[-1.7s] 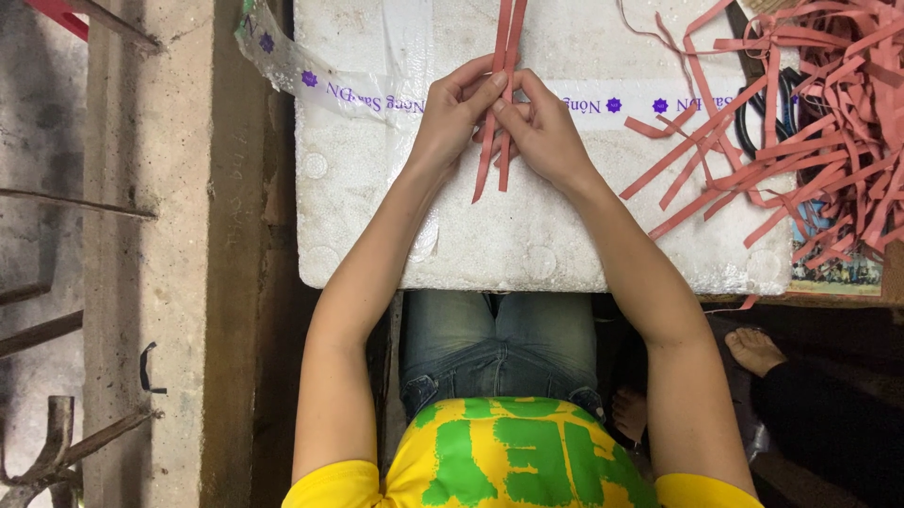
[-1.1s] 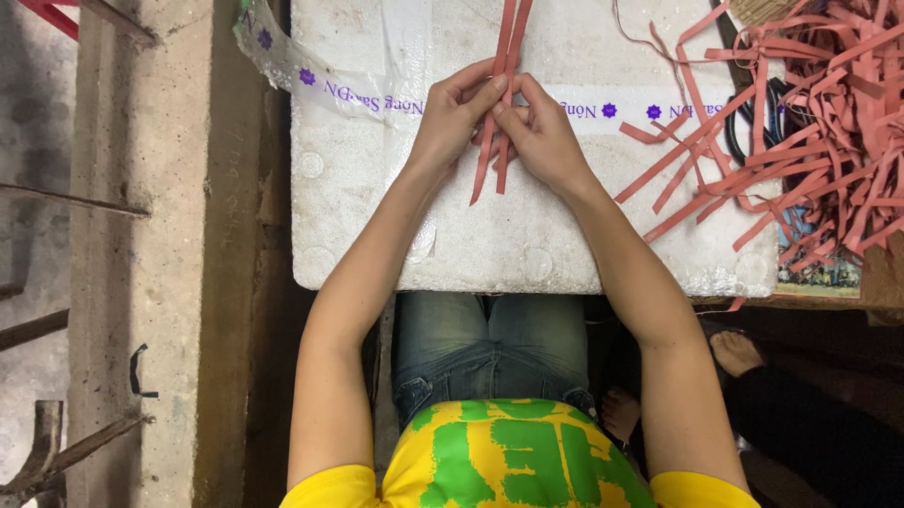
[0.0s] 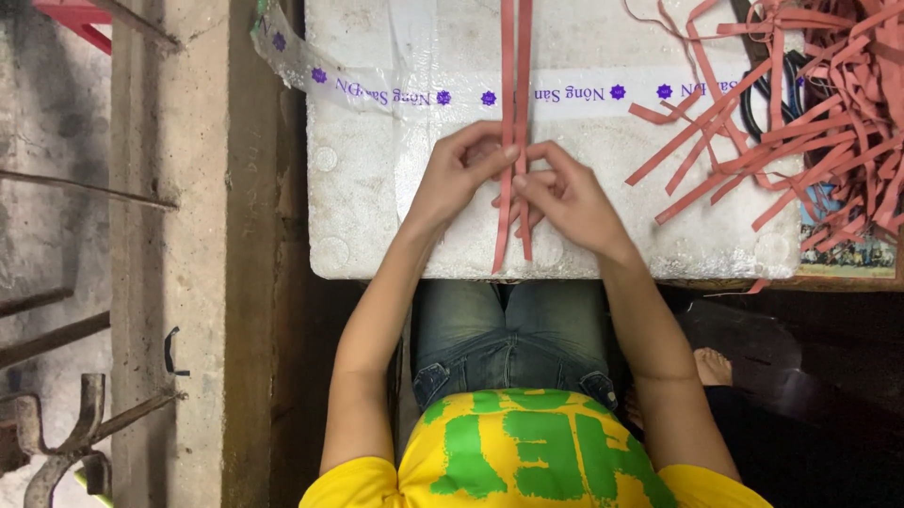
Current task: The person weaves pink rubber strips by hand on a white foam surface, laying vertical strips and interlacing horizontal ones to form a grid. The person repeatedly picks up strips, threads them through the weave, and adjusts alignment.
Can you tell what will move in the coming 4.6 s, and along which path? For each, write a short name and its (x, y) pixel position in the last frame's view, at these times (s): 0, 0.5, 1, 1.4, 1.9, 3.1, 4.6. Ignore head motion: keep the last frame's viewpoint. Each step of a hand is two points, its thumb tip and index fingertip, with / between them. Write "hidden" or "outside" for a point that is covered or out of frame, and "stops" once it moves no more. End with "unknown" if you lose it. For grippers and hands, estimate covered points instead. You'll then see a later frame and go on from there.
pink strip with pointed tip: (508, 131) (495, 154) (501, 161) (505, 150) (503, 153) stops
pink strip with square ends: (521, 131) (513, 155) (509, 155) (514, 154) stops
left hand: (525, 148)/(524, 127) (509, 179)/(509, 157) (511, 177)/(479, 124) (516, 168)/(516, 143) (508, 168)/(527, 126) (519, 172)/(524, 124) (521, 185)/(527, 116)
right hand: (516, 180)/(513, 160) (512, 206)/(509, 193) (508, 204)/(508, 196) (507, 184)/(509, 193) (513, 196)/(514, 221) (520, 222)/(533, 236) (750, 180)/(748, 177)

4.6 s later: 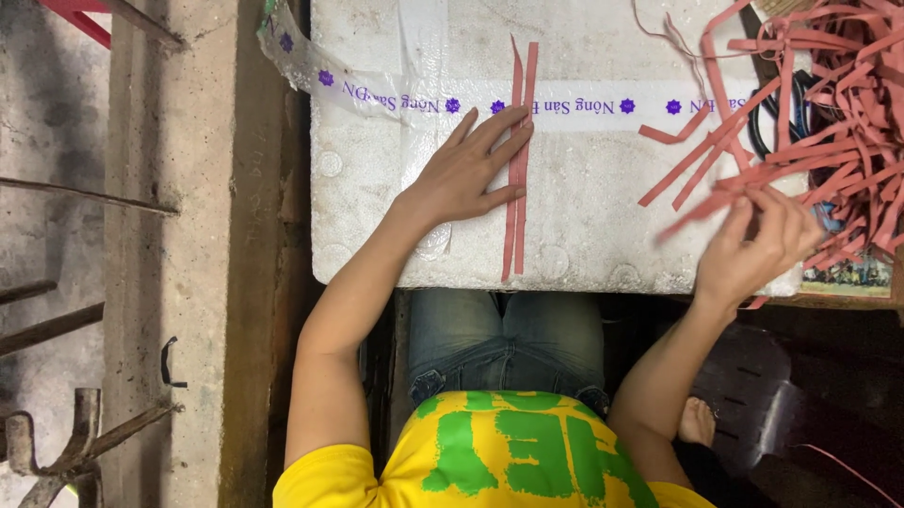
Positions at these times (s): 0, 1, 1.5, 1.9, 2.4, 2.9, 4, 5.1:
straight pink strip: (744, 188) (696, 179) (673, 175) (546, 111) (544, 131) (527, 180) stops
left hand: (525, 191)/(533, 123) (523, 196)/(530, 131) (524, 195)/(531, 129) (524, 198)/(530, 129) (516, 199)/(521, 139) (513, 195)/(511, 156) (511, 196)/(511, 190) (510, 189)/(506, 189)

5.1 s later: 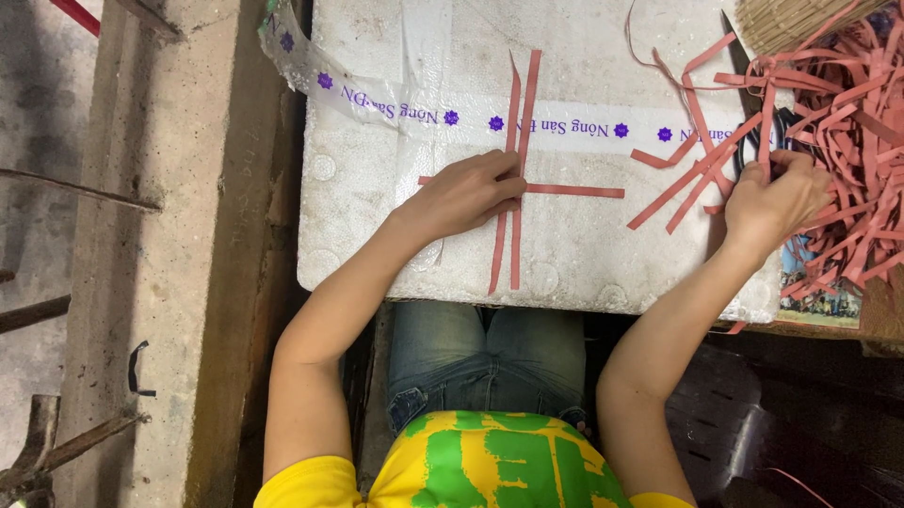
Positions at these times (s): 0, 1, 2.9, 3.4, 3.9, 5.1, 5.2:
bent pink strip: hidden hidden hidden (575, 91) (533, 124) (516, 197) (516, 195)
left hand: (512, 197)/(509, 197) (516, 202)/(513, 199) (518, 203)/(514, 202) (517, 195)/(500, 205) (520, 203)/(518, 197) (488, 196)/(485, 194) (484, 202)/(479, 196)
right hand: (762, 169)/(775, 160) (897, 149)/(890, 174) unknown

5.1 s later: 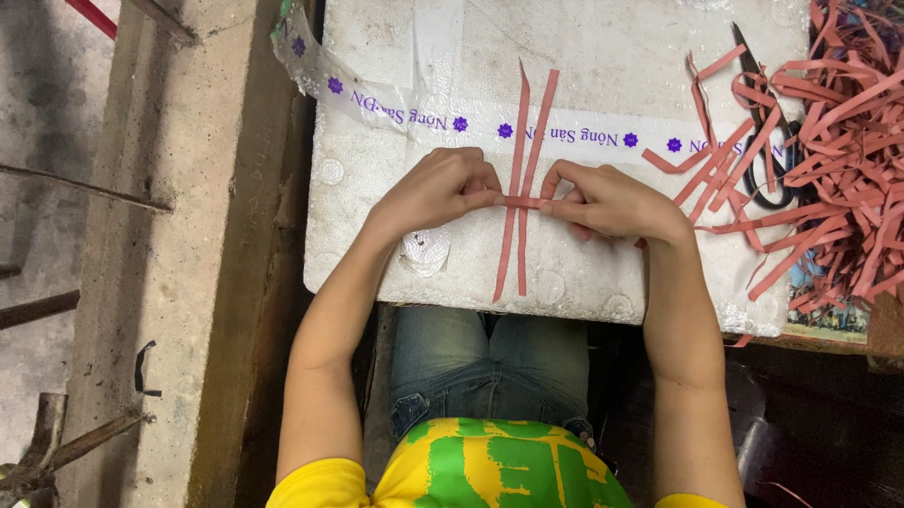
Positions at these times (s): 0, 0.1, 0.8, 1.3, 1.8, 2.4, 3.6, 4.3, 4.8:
bent pink strip: (525, 200) (525, 199) (528, 193) (530, 194) (529, 193) (534, 191) (546, 188) stops
left hand: (498, 199)/(495, 196) (493, 205)/(489, 198) (487, 185)/(482, 187) (513, 199)/(514, 188) (511, 202)/(510, 196) stops
right hand: (545, 211)/(550, 207) (542, 212)/(548, 208) (539, 199)/(546, 199) (537, 197)/(546, 188) (538, 199)/(545, 193) (538, 199)/(559, 191) (582, 184)/(585, 185) (575, 187)/(577, 187) (554, 188)/(558, 188)

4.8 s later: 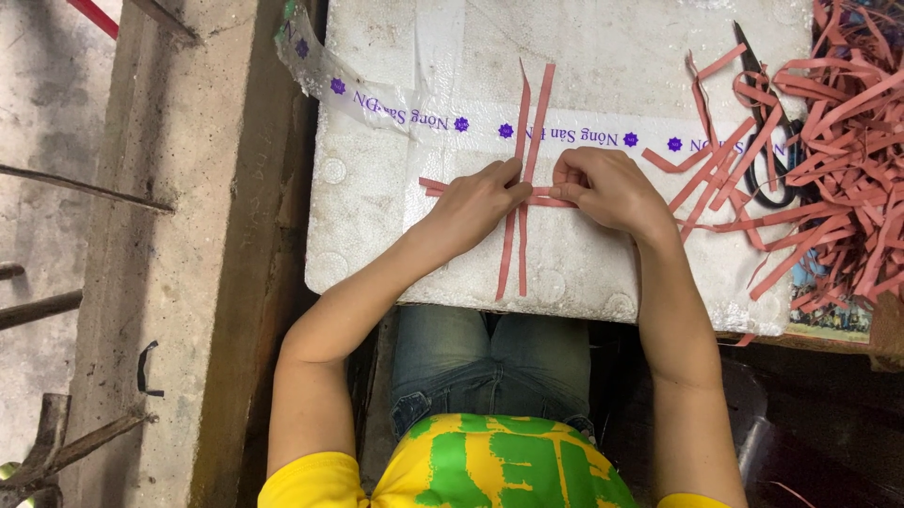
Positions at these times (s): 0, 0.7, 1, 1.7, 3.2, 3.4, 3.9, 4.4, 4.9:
left hand: (512, 198)/(514, 201) (514, 201)/(517, 204) (517, 203)/(521, 202) (476, 199)/(468, 191) (524, 223)/(526, 151) (525, 224)/(525, 151) (516, 213)/(515, 209) (514, 215)/(503, 215) (514, 216)/(510, 211)
right hand: (554, 191)/(558, 190) (542, 197)/(539, 191) (539, 198)/(535, 190) (540, 201)/(536, 194) (527, 207)/(525, 179) (528, 207)/(526, 180) (526, 211)/(524, 182) (535, 208)/(527, 179) (619, 157)/(622, 129)

